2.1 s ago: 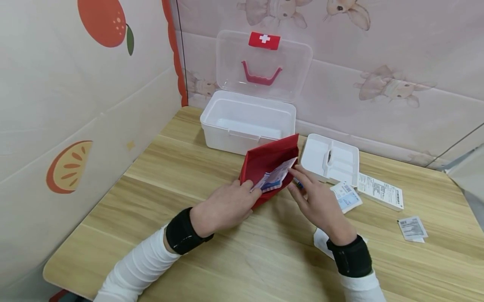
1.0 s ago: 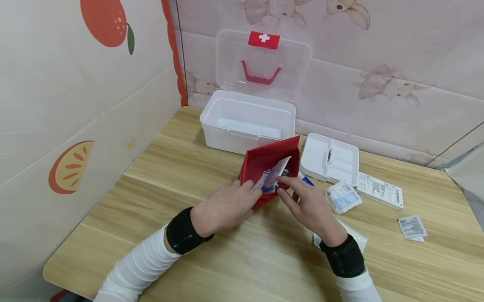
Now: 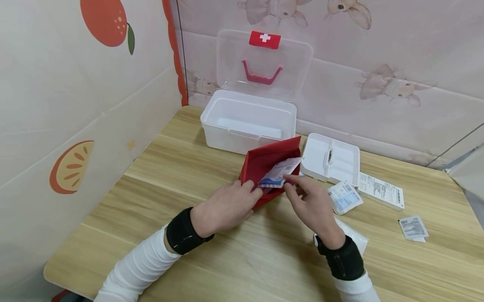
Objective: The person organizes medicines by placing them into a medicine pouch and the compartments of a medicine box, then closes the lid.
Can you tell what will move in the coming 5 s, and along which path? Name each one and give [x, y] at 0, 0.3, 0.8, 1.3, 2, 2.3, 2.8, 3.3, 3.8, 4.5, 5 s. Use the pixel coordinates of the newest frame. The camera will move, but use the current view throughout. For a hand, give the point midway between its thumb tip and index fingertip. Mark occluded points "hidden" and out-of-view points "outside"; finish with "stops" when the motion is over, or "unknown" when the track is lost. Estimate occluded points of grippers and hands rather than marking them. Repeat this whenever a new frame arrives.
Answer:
white gauze packet: [345, 236] [345, 236] [345, 236] [345, 236] [345, 236] [345, 236] [345, 236] [345, 236] [340, 236] [339, 238] [335, 231]
right hand: [280, 182] [274, 187] [272, 192] [274, 194] [294, 187] [299, 196] [305, 204] [313, 212] [322, 221] [320, 219] [319, 216]

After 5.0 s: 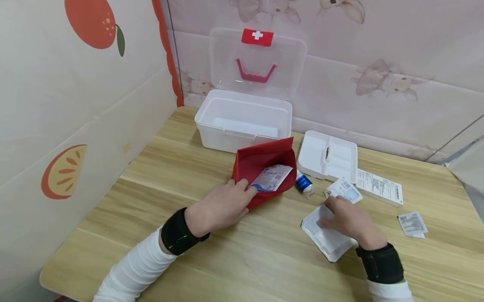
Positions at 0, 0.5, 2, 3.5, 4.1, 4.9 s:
white gauze packet: [328, 233] [327, 232] [325, 237] [317, 200] [323, 180] [319, 168]
right hand: [317, 216] [316, 213] [312, 217] [327, 187] [330, 183] [335, 174]

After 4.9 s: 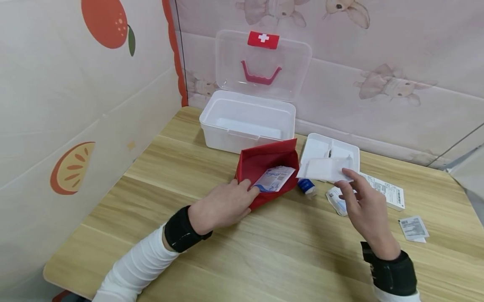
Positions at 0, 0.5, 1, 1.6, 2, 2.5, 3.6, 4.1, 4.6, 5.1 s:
blue and white printed packet: [274, 180] [273, 179] [270, 181] [266, 187] [268, 186] [268, 187] [283, 173] [283, 174] [281, 167] [284, 164]
white gauze packet: [325, 169] [320, 168] [305, 168] [286, 173] [280, 170] [275, 170] [269, 172] [269, 173] [271, 167] [273, 165]
right hand: [337, 176] [333, 176] [318, 182] [296, 186] [287, 182] [278, 182] [264, 182] stops

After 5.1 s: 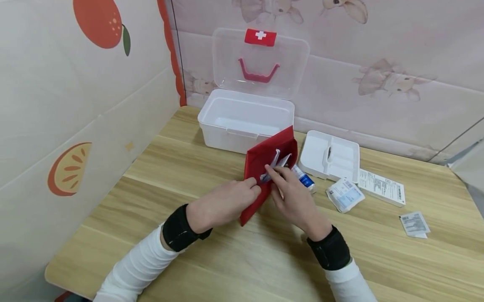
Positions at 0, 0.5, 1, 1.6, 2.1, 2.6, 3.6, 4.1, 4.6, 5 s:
right hand: [264, 177] [265, 178] [268, 178] [273, 176] [283, 171] [316, 168] [314, 178] [295, 188] [295, 190] [299, 186]

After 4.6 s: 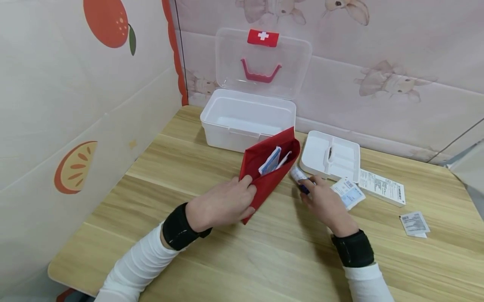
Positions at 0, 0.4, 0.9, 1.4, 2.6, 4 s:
small white bottle with blue label: [302, 180] [304, 185] [306, 187] [304, 192] [303, 189] [303, 164]
right hand: [296, 189] [301, 186] [303, 191] [302, 195] [300, 189] [306, 170]

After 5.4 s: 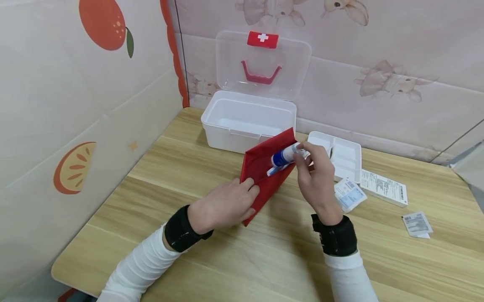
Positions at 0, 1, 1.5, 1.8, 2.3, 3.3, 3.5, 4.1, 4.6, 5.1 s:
white gauze packet: [273, 170] hidden hidden hidden hidden hidden hidden hidden [284, 169] [286, 172]
small white bottle with blue label: [287, 155] [275, 165] [274, 165] [275, 164] [275, 165] [276, 165] [277, 165] [277, 165] [278, 163] [281, 163]
left hand: [251, 202] [254, 202] [253, 203] [253, 203] [254, 202] [251, 195] [250, 195] [258, 195] [263, 188] [264, 188]
right hand: [292, 150] [278, 157] [275, 162] [273, 161] [273, 163] [280, 164] [282, 171] [277, 176] [247, 195] [248, 199]

